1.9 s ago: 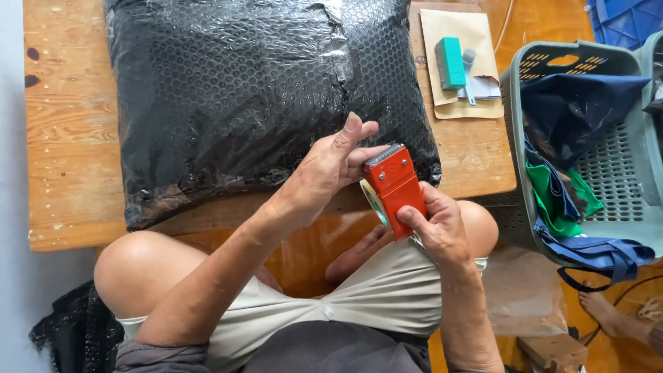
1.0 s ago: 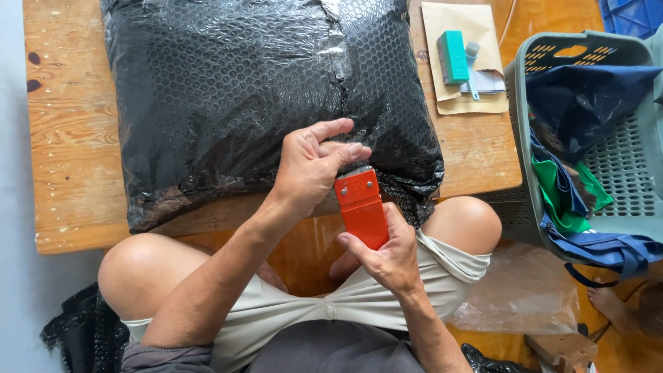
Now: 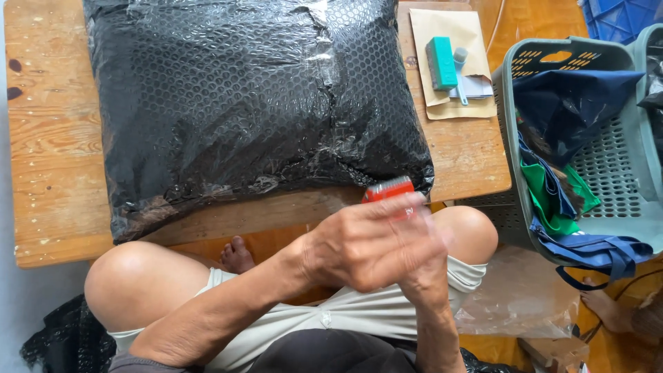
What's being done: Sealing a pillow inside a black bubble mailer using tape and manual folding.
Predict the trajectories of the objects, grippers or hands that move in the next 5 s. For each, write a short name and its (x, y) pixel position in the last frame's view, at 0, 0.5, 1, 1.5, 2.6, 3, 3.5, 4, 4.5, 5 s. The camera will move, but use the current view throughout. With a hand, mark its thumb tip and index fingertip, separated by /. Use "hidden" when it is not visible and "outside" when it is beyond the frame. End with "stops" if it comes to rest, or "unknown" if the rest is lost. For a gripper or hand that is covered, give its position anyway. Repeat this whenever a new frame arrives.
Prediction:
orange tape dispenser: (390, 195) (486, 123) (472, 137) (469, 151) stops
strip of clear tape: (364, 151) (384, 136) (351, 127) (354, 131) (331, 101) (328, 110) (326, 108) (321, 104) (318, 108) hidden
left hand: (419, 248)/(451, 239) (351, 154)/(341, 93) (266, 108)/(313, 74) (292, 110)/(326, 68) (322, 88)/(295, 36) (322, 95)/(314, 39) (326, 99)/(296, 30) (320, 107)/(300, 44) (306, 102)/(310, 90) (314, 118)/(307, 82)
right hand: (376, 222)/(387, 207) (465, 142)/(493, 139) (453, 140)/(477, 129) (366, 135)/(381, 123) (344, 106)/(358, 103) (337, 113)/(352, 114) (333, 111)/(368, 113) (329, 87)/(360, 84) (323, 117)/(359, 87) (314, 129)/(320, 85)

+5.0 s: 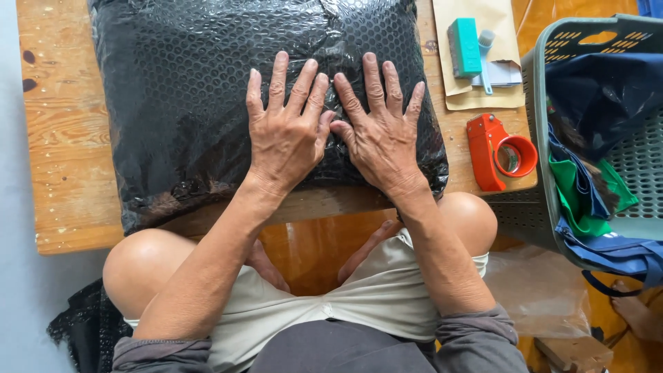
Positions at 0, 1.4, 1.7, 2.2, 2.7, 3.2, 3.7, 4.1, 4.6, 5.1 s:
black bubble mailer with pillow: (264, 95) (236, 100) (231, 103) (232, 103) (234, 103) (234, 105) (238, 104) (239, 105) (232, 105) (227, 104)
left hand: (330, 111)/(323, 74) (358, 169)/(361, 145) (374, 182)/(369, 181) (378, 186)/(369, 190) (384, 170)/(369, 178) (384, 167)/(369, 171) (385, 166)/(378, 172) (380, 164)/(384, 164) (385, 159)/(392, 156) (363, 146)/(362, 92)
right hand: (330, 122)/(337, 77) (406, 136)/(412, 112) (399, 188)/(398, 181) (384, 188)/(376, 178) (383, 181)/(384, 170) (387, 171)/(404, 181) (376, 177)/(379, 173) (385, 171)/(389, 180) (389, 168)/(396, 177) (391, 161)/(409, 165)

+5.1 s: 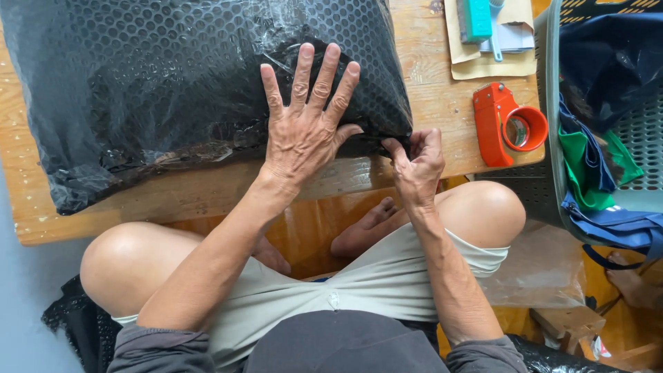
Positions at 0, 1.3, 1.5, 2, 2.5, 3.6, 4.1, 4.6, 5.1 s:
black bubble mailer with pillow: (209, 83) (208, 82) (211, 85) (210, 83) (209, 83) (227, 83) stops
left hand: (360, 126)/(358, 66) (261, 97)/(258, 71) (267, 128)/(255, 105) (270, 135)/(250, 110) (265, 130)/(244, 107) (363, 128)/(362, 135) (361, 132)/(366, 134) (360, 130)/(369, 132) (368, 133)/(382, 127)
right hand: (390, 142)/(409, 146) (379, 140)/(401, 141) (373, 136)/(400, 142) (370, 136)/(398, 141) (369, 136)/(397, 140) (376, 158)/(401, 154) (411, 169)/(411, 151) (379, 143)/(390, 144) (372, 147)/(380, 147)

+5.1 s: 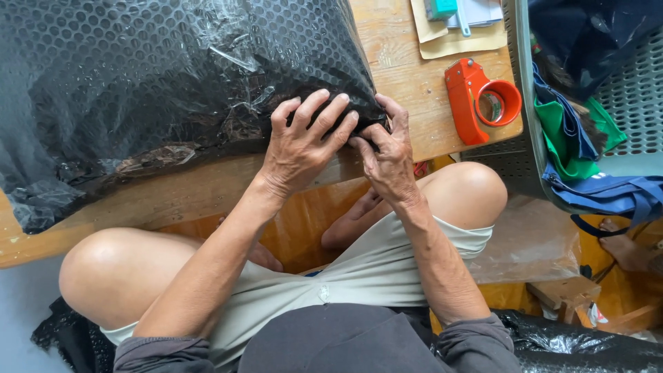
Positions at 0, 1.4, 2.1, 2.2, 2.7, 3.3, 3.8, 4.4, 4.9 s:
orange tape dispenser: (480, 100) (382, 197) (362, 207) (361, 208) (359, 216) (351, 225) (354, 225) (350, 219) (376, 207)
strip of clear tape: hidden hidden hidden hidden hidden (340, 178) (343, 177) (337, 172) (381, 220)
left hand: (339, 122)/(353, 115) (324, 149)/(353, 136) (345, 166)/(346, 152) (343, 167)/(342, 154) (340, 168)/(337, 155) (331, 164)/(330, 150) (330, 163)/(327, 147) (321, 158)/(315, 141) (381, 241)/(404, 233)
right hand: (349, 137)/(357, 136) (393, 218)/(386, 210) (344, 238)/(361, 224) (343, 238)/(360, 226) (343, 242)/(357, 232) (338, 254)/(351, 237) (337, 252)/(353, 237) (338, 247)/(353, 236) (354, 243)/(377, 245)

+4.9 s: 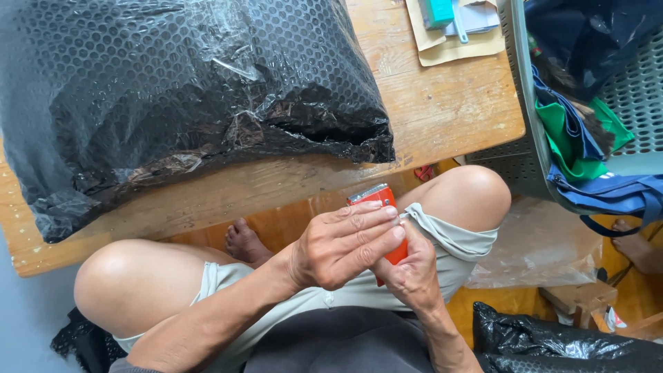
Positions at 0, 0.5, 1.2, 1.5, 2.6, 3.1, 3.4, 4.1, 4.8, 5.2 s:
orange tape dispenser: (379, 210) (394, 176) (462, 107) (467, 117) stops
black bubble mailer with pillow: (186, 88) (186, 88) (186, 88) (186, 88) (176, 95) (185, 93) (190, 97) (191, 100) (194, 98) (196, 99)
strip of clear tape: (384, 223) (450, 292) (385, 197) (361, 161) (390, 160) (401, 142) (380, 125) (378, 129) (410, 137) (424, 92)
left hand: (382, 245)/(406, 236) (451, 348)/(470, 334) (298, 149)/(322, 114) (293, 156)/(326, 121) (342, 145)/(342, 138) (349, 125)/(340, 136) (354, 131)/(343, 144) (352, 133)/(342, 143) (366, 146)/(360, 155) (376, 159)/(360, 165)
right hand: (358, 247)/(381, 248) (384, 196)/(391, 180) (438, 127)/(467, 118) (407, 144)/(418, 118) (404, 159)/(421, 150) (410, 122)/(444, 92) (359, 161)/(409, 139) (361, 154)/(400, 131) (378, 150)/(444, 131) (374, 141)/(450, 102)

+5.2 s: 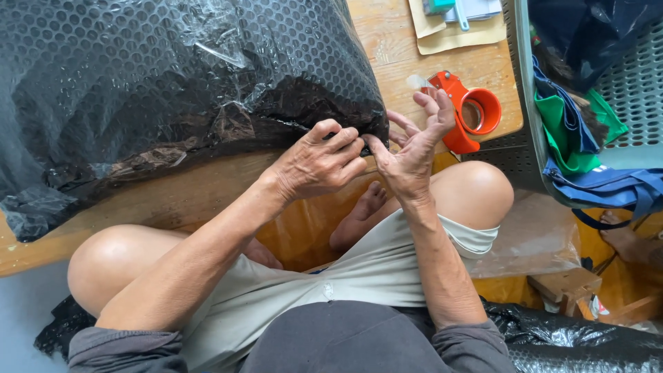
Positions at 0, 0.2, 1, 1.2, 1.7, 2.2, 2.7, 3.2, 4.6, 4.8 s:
strip of clear tape: (418, 84) (425, 87) (385, 118) (394, 118) (395, 119) (400, 109) (398, 107) (394, 111) (377, 124) (375, 124)
left hand: (369, 152)/(353, 157) (366, 148)/(350, 154) (357, 133)/(356, 140) (359, 135)/(365, 136) (365, 123)/(371, 120) (365, 109)/(376, 107) (370, 105)/(366, 117) (356, 122)/(356, 122) (362, 127)/(372, 112) (361, 119)/(369, 112)
right hand: (367, 133)/(445, 94) (367, 128)/(439, 85) (364, 134)/(410, 119) (371, 134)/(419, 119) (370, 132)/(422, 119) (371, 123)/(423, 108) (375, 125)/(425, 106) (370, 134)/(418, 106) (371, 131)/(377, 121) (368, 131)/(380, 113)

